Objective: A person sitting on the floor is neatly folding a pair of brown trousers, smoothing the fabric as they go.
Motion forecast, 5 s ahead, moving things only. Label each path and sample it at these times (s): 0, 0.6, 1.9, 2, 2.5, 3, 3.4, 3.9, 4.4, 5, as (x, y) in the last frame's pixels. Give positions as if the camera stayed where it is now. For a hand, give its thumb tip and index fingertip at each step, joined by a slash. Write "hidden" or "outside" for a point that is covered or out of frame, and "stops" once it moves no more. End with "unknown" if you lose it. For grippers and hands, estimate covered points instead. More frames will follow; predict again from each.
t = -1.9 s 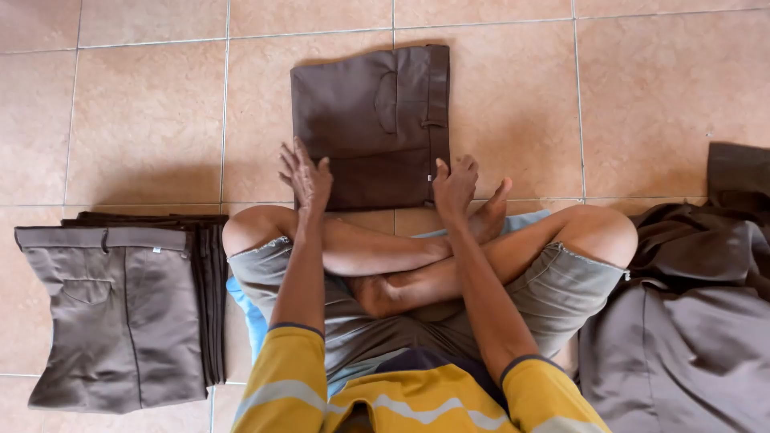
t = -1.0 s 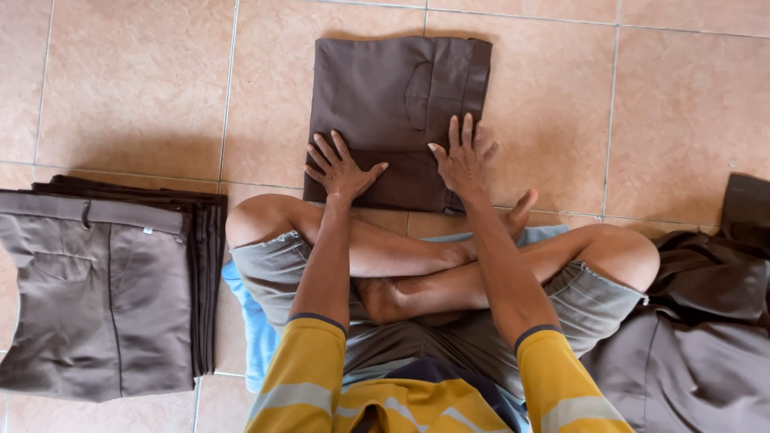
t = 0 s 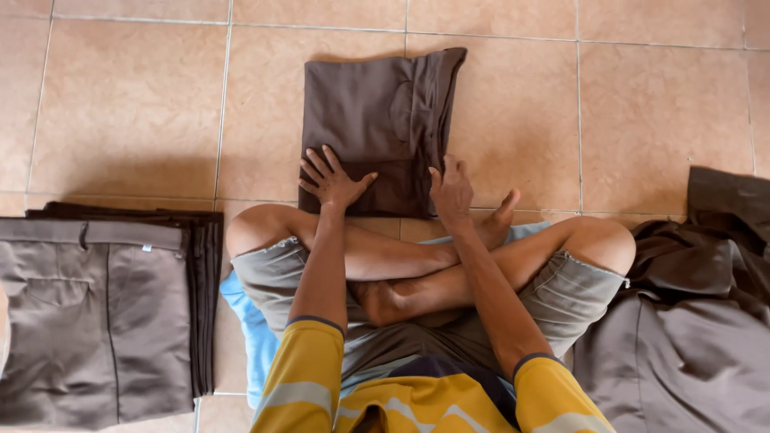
brown trousers: (378, 135) (399, 141) stops
left hand: (377, 176)/(325, 147) (372, 160)/(336, 135) (379, 177)/(353, 148) (379, 177)/(352, 148) (379, 178)/(352, 149) (365, 173)/(347, 150) (330, 160)/(317, 158) (352, 156)/(309, 145) (355, 159)/(310, 149) (353, 159)/(315, 155)
right hand: (433, 165)/(446, 155) (451, 162)/(482, 140) (462, 165)/(473, 160) (456, 162)/(458, 156) (438, 162)/(464, 140) (447, 162)/(469, 142) (468, 155)/(480, 159) (468, 149)/(483, 160) (466, 151)/(484, 161) (451, 157)/(488, 155)

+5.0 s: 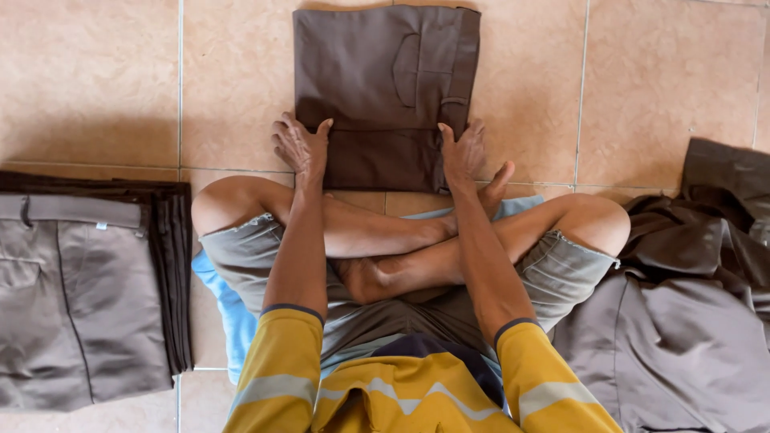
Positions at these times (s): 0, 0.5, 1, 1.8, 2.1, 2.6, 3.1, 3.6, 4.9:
brown trousers: (385, 99) (384, 98) (385, 100) (389, 108) (387, 109) (387, 108) (359, 121) outside (49, 296)
left hand: (331, 122)/(287, 117) (329, 121)/(287, 118) (327, 115)/(289, 119) (332, 126)/(292, 129) (327, 118)/(295, 130) (325, 124)/(294, 121) (272, 130)/(260, 123) outside (92, 339)/(46, 368)
right hand: (438, 122)/(478, 121) (451, 117)/(480, 122) (453, 115)/(474, 126) (456, 121)/(478, 133) (459, 118)/(476, 134) (445, 117)/(479, 115) (433, 89)/(436, 81) outside (66, 206)/(78, 187)

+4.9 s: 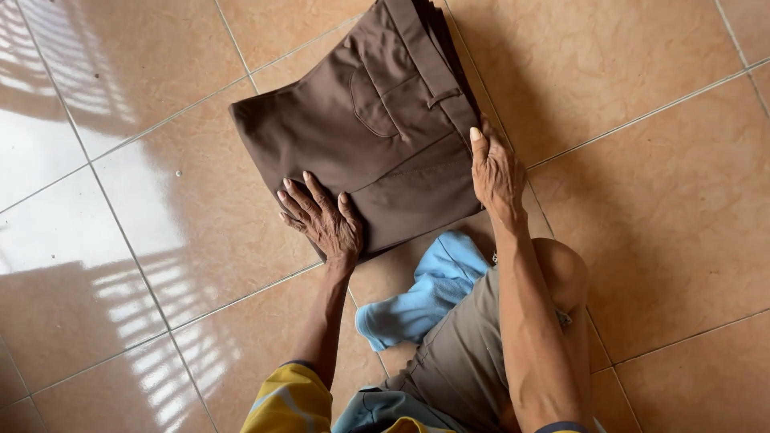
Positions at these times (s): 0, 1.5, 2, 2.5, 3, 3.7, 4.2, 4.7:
left hand: (342, 194)/(305, 175) outside outside outside outside outside outside outside
right hand: (474, 129)/(481, 116) outside outside outside outside outside outside outside

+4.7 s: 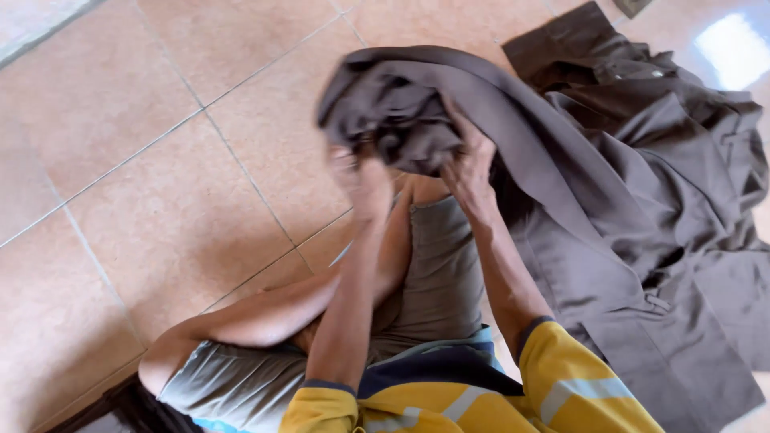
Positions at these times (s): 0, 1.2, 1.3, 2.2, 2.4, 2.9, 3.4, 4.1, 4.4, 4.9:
brown trousers: (451, 114) (289, 182) (274, 183) (194, 224) (201, 226) (260, 185) (251, 175) (268, 202) (275, 208) (263, 207)
left hand: (375, 115)/(365, 111) (293, 238)/(289, 226) (278, 241)/(265, 222) (281, 242)/(265, 234) (268, 249)/(259, 245) (265, 249)/(259, 250) (148, 242)/(159, 245) (263, 211)/(220, 197) (277, 237)/(237, 232) (267, 230)/(232, 228)
right hand: (433, 134)/(443, 93) (342, 143)/(336, 125) (328, 134)/(314, 111) (262, 244)/(282, 202) (308, 220)/(296, 208) (323, 190)/(332, 184) (324, 199)/(311, 157) (311, 272)/(299, 260) (314, 207)/(320, 216) (309, 188)/(311, 175)

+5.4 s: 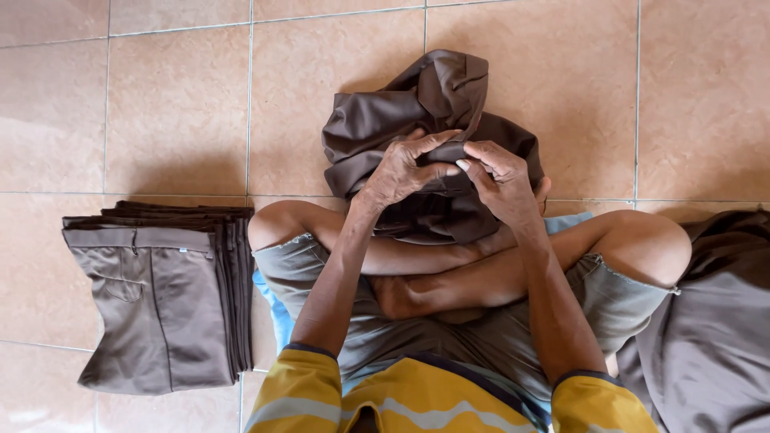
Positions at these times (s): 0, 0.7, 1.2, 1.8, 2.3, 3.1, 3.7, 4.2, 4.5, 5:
brown trousers: (427, 138) (398, 147) (391, 141) (406, 147) (428, 144) (422, 149) (406, 146) (412, 125) (417, 125) (421, 127)
left hand: (462, 174)/(462, 129) (282, 115)/(295, 130) (246, 148)/(263, 156) (282, 122)/(287, 120) (429, 172)/(419, 170) (412, 132)/(405, 122) (324, 119)/(321, 115) (264, 138)/(265, 144) (253, 149)/(255, 153) (241, 158)/(240, 159)
right hand: (465, 163)/(459, 146) (437, 231)/(443, 170) (496, 144)/(505, 120) (456, 153)/(463, 157) (510, 149)/(518, 151) (463, 170)/(466, 163) (365, 152)/(380, 114) (487, 163)/(489, 116) (440, 175)/(455, 166) (529, 150)/(540, 141)

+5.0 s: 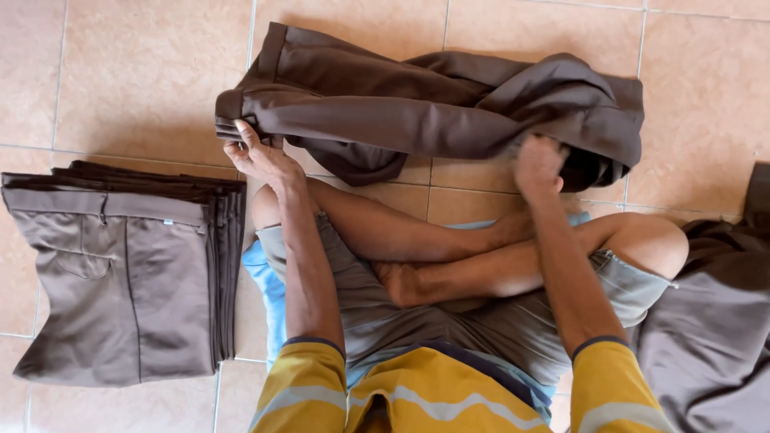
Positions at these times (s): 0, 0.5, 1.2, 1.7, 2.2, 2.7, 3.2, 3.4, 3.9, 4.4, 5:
brown trousers: (433, 114) (435, 106) (449, 99) (462, 114) (481, 109) (493, 102) (464, 120) (456, 118) stops
left hand: (237, 125)/(234, 126) (268, 111)/(268, 114) (282, 128)/(279, 120) (277, 123)/(285, 118) (318, 103)/(314, 94) (313, 111)/(310, 99) (277, 139)/(269, 137) (257, 143)/(256, 134) (251, 147)/(250, 135) (247, 144)/(251, 134) (252, 143)/(257, 142)
right hand: (529, 149)/(540, 142) (452, 168)/(453, 171) (493, 146)/(504, 138) (522, 138)/(552, 123) (393, 169)/(439, 149) (568, 86)/(567, 71) (516, 151)/(556, 104) (526, 156)/(530, 137) (584, 107)/(580, 112) (476, 193)/(482, 170) (502, 182)/(501, 174)

